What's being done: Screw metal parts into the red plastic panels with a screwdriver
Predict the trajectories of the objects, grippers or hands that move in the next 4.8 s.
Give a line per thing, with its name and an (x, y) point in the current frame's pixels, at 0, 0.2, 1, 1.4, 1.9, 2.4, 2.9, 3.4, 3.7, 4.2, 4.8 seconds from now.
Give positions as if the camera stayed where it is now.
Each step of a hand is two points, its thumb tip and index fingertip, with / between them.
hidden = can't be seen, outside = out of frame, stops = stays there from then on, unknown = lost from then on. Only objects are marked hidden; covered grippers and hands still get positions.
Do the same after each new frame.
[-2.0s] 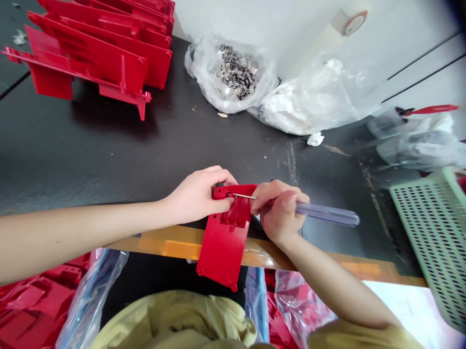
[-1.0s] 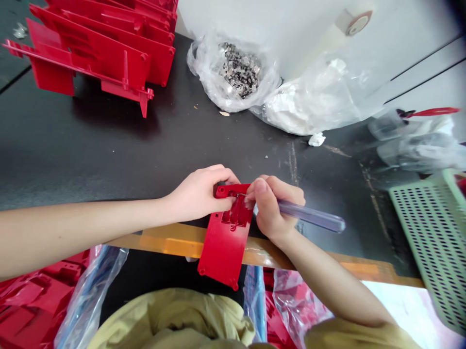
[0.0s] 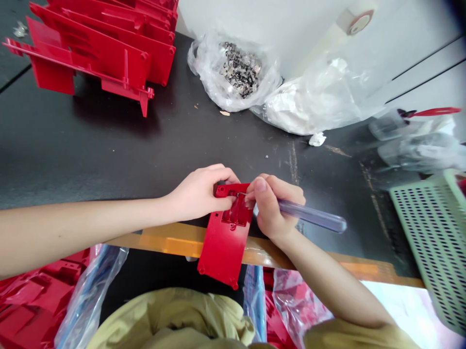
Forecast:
red plastic panel: (226, 235) (225, 235) (226, 236) (227, 234) (226, 234) (227, 234) (228, 234) (227, 233) (227, 233) (227, 235) (250, 287)
screwdriver with clear purple handle: (296, 210) (294, 209) (292, 209) (296, 205) (290, 210) (289, 208) (302, 205) (294, 215) (292, 217) (296, 204) (465, 234)
left hand: (231, 200)/(234, 194) (232, 199)/(234, 195) (232, 199)/(235, 195) (233, 199)/(234, 194) (233, 198)/(235, 193) (232, 198)/(233, 194) (232, 197)/(234, 193) (232, 198)/(234, 193) (232, 197)/(234, 193) (233, 198)/(233, 193) (265, 252)/(278, 251)
right hand: (257, 181)/(257, 208) (256, 179)/(255, 206) (249, 180)/(249, 207) (255, 177)/(250, 201) (249, 181)/(251, 206) (247, 179)/(249, 205) (262, 177)/(257, 203) (250, 182)/(252, 206) (250, 183)/(253, 207) (257, 178)/(255, 205) (428, 187)/(378, 218)

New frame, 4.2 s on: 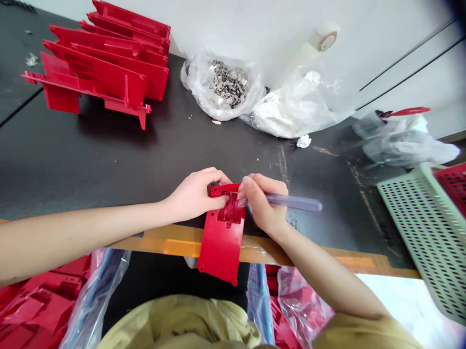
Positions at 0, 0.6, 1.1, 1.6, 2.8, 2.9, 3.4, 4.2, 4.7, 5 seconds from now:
red plastic panel: (224, 234) (241, 275) hidden (229, 278) outside (222, 317) (208, 283) (205, 294) (206, 299) (205, 299)
screwdriver with clear purple handle: (280, 200) (407, 213) hidden (335, 325) hidden hidden (287, 246) (267, 220) (275, 226) (271, 218)
left hand: (227, 199)/(227, 195) (253, 242)/(265, 241) unknown
right hand: (245, 179)/(246, 203) (374, 176)/(346, 206) unknown

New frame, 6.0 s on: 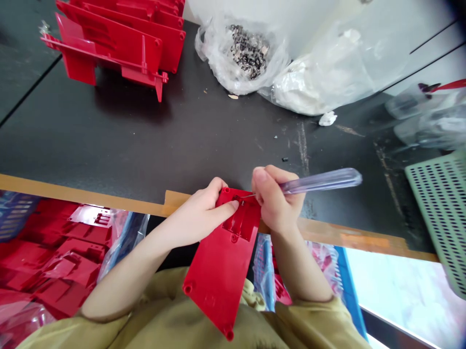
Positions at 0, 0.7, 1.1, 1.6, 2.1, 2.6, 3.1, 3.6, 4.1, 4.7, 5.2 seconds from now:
red plastic panel: (225, 257) (224, 255) (224, 255) (224, 255) (228, 249) (226, 248) (227, 249) (231, 253) outside (296, 255) (241, 193)
screwdriver with clear purple handle: (300, 185) (298, 194) (295, 192) (290, 189) (312, 197) (299, 202) (294, 203) (353, 223) outside (361, 243) (318, 205)
left hand: (239, 200)/(225, 204) (240, 198)/(227, 203) (238, 198)/(226, 204) (238, 200)/(225, 204) (239, 196)/(226, 202) (237, 200)/(226, 203) (236, 200)/(226, 200) (240, 205)/(227, 205) (279, 327)/(280, 312) (295, 260)/(291, 254) (243, 217)/(255, 196)
right hand: (253, 170)/(267, 200) (249, 174)/(265, 202) (245, 174)/(266, 201) (239, 170)/(262, 198) (264, 171)/(270, 205) (252, 174)/(266, 207) (245, 176)/(263, 207) (318, 183)/(298, 218) unknown

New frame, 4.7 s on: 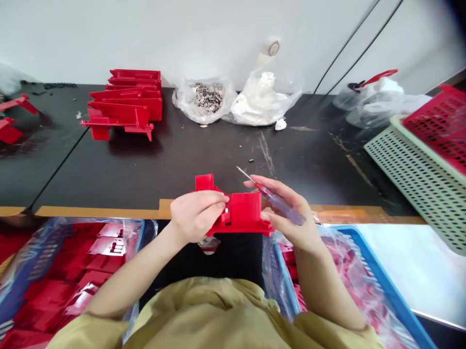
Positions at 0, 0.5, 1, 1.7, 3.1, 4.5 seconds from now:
red plastic panel: (232, 211) (209, 188) (207, 187) (206, 185) (208, 183) (208, 182)
screwdriver with clear purple handle: (272, 197) (257, 184) (251, 200) (240, 200) stops
left hand: (221, 208)/(224, 209) (214, 205)/(217, 188) (205, 220)/(213, 192) (213, 215)/(210, 194) (211, 214)/(211, 193) (211, 208)/(213, 191)
right hand: (256, 211)/(254, 179) (266, 196)/(251, 172) (237, 206)/(236, 200) (235, 207)/(224, 206) (232, 208)/(235, 208) (231, 205)/(238, 213)

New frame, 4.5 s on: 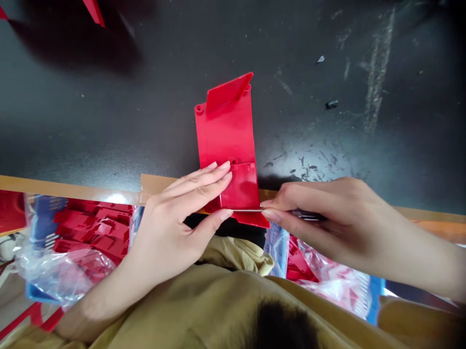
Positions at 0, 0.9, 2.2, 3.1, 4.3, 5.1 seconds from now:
screwdriver with clear purple handle: (295, 212) (294, 201) (288, 200) (286, 202) (291, 199) (292, 202)
left hand: (228, 207)/(237, 176) (217, 214)/(236, 161) (225, 204)/(224, 167) (224, 212)/(225, 163) (229, 201)/(222, 165) (227, 193)/(220, 165)
right hand: (272, 215)/(280, 224) (275, 208)/(274, 210) (262, 203)/(268, 207) (265, 204)/(274, 208) (266, 201)/(277, 210) (268, 195)/(298, 206)

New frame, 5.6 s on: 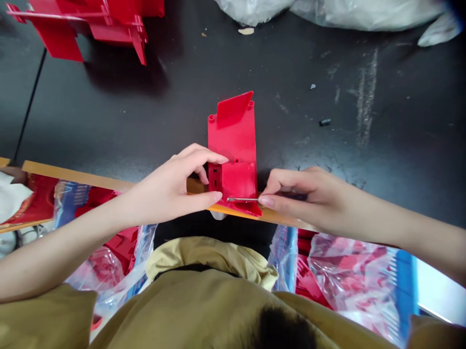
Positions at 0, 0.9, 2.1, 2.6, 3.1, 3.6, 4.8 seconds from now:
screwdriver with clear purple handle: (282, 199) (285, 196) (314, 199) (302, 194) (298, 197) (298, 200) (294, 199)
left hand: (219, 194)/(228, 166) (231, 199)/(224, 170) (245, 188)/(251, 157) (246, 196)/(251, 160) (254, 204)/(247, 162) (248, 196)/(243, 168) (244, 187)/(240, 166)
right hand: (260, 205)/(274, 211) (257, 199)/(277, 208) (293, 205)/(280, 202) (282, 195)/(274, 196) (278, 197)/(274, 198) (275, 196)/(273, 197) (274, 194)/(275, 196)

